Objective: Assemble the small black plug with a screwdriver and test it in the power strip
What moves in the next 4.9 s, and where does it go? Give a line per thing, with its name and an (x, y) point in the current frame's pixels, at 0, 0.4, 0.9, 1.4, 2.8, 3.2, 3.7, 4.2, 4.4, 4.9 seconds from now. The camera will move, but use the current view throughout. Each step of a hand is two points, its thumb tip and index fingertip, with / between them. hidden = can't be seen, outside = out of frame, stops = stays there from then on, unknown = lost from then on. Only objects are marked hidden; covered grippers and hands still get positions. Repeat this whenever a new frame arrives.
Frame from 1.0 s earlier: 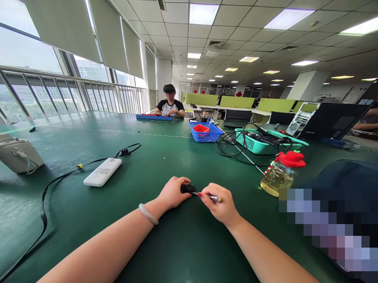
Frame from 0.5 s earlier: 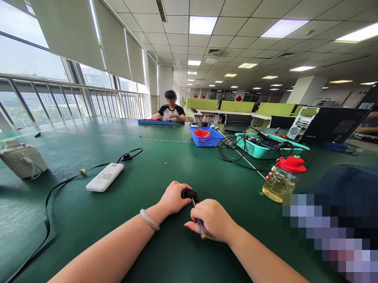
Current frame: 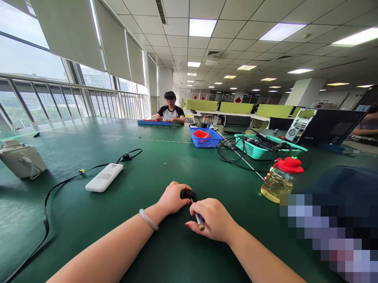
small metal screwdriver: (197, 215) (206, 199) (210, 191) (212, 190) (208, 186) (209, 187) (213, 193) (204, 197) (205, 199) (213, 191)
right hand: (186, 223)/(194, 218) (202, 196)/(199, 202) (210, 184)/(207, 190) (213, 183)/(213, 188) (211, 176)/(210, 185) (212, 179)/(211, 184) (215, 179)/(216, 188) (199, 195)/(201, 202) (202, 194)/(202, 202) (212, 185)/(210, 194)

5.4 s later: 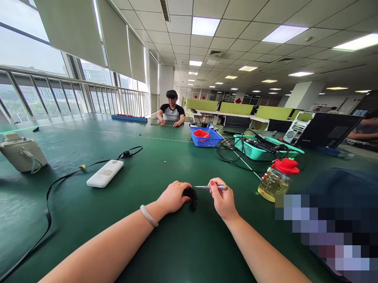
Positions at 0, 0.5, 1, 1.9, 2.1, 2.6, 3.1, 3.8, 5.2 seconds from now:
small metal screwdriver: (210, 187) (207, 186) (215, 182) (221, 182) (219, 183) stops
small black plug body: (189, 193) (188, 189) (180, 194) (166, 206) (123, 202) (84, 198) (82, 195) (87, 192) (95, 181)
left hand: (189, 198)/(192, 189) (186, 190)/(192, 180) (181, 186)/(181, 186) (165, 211)/(171, 205) (124, 205)/(132, 197) (91, 200)/(91, 187) (88, 192)/(92, 188) (93, 191)/(96, 184) (98, 182)/(105, 175)
right hand: (209, 182)/(207, 190) (209, 181)/(206, 188) (220, 175)/(215, 182) (229, 173)/(223, 181) (227, 173)/(222, 182) (224, 174)/(220, 182) stops

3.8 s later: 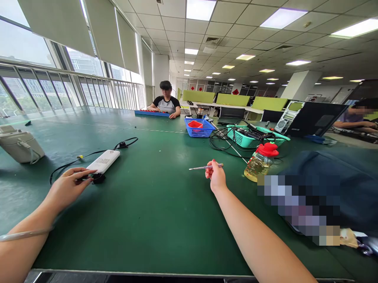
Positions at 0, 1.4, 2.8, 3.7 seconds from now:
small black plug body: (86, 178) (93, 169) (93, 177) (94, 176)
left hand: (92, 177)/(94, 171) (96, 169)/(102, 164) (101, 174)/(107, 171) (98, 176)/(104, 172)

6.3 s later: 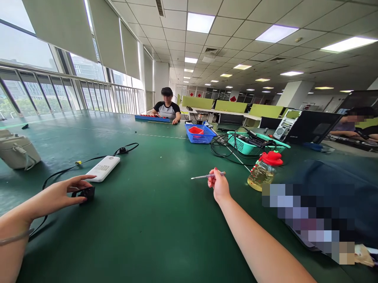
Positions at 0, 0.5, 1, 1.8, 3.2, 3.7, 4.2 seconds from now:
small black plug body: (84, 193) (87, 191) (92, 186) (98, 189) hidden hidden hidden
left hand: (87, 196)/(93, 177) (93, 195)/(96, 182) (99, 185)/(102, 180) (105, 183)/(107, 180) unknown

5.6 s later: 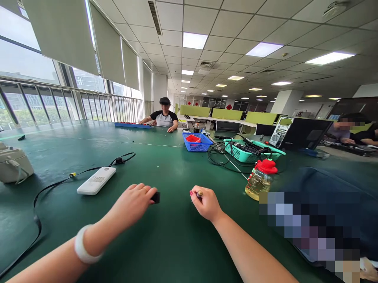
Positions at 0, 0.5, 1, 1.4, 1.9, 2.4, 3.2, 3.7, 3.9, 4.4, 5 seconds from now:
small metal screwdriver: (198, 194) (196, 194) (195, 192) (193, 199) (186, 211) (188, 207) (194, 195) (187, 210) (187, 211) (184, 214) (179, 218)
small black plug body: (155, 197) (181, 197) (176, 194) stops
left hand: (152, 199)/(153, 195) (180, 199)/(181, 194) (178, 198)/(179, 184) (178, 200)/(178, 189) (177, 200)/(179, 192) (177, 201)/(178, 192) (178, 201)/(179, 193) (178, 201)/(178, 193) stops
right hand: (192, 192)/(197, 202) (194, 188)/(195, 197) (193, 191)/(193, 196) (188, 200)/(191, 206) (177, 215)/(183, 215) (182, 204)/(185, 211) (194, 186)/(191, 199) (181, 207)/(182, 214) (181, 208)/(182, 215) (177, 210)/(180, 216) (172, 213)/(176, 218)

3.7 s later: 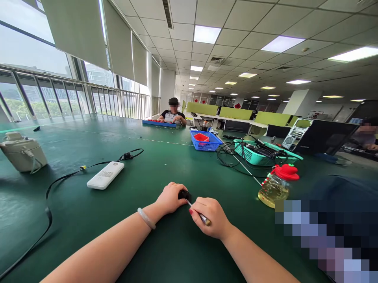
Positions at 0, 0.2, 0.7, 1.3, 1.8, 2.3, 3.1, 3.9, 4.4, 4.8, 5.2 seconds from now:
small metal screwdriver: (198, 213) (198, 214) (194, 216) (189, 220) (189, 218) (189, 217) (195, 214) (198, 216) stops
right hand: (192, 209)/(193, 217) (192, 211)/(193, 217) (188, 212)/(190, 218) (182, 215)/(186, 220) (184, 213)/(186, 219) (183, 212)/(186, 217) (189, 208)/(192, 216) (191, 211)/(194, 218) stops

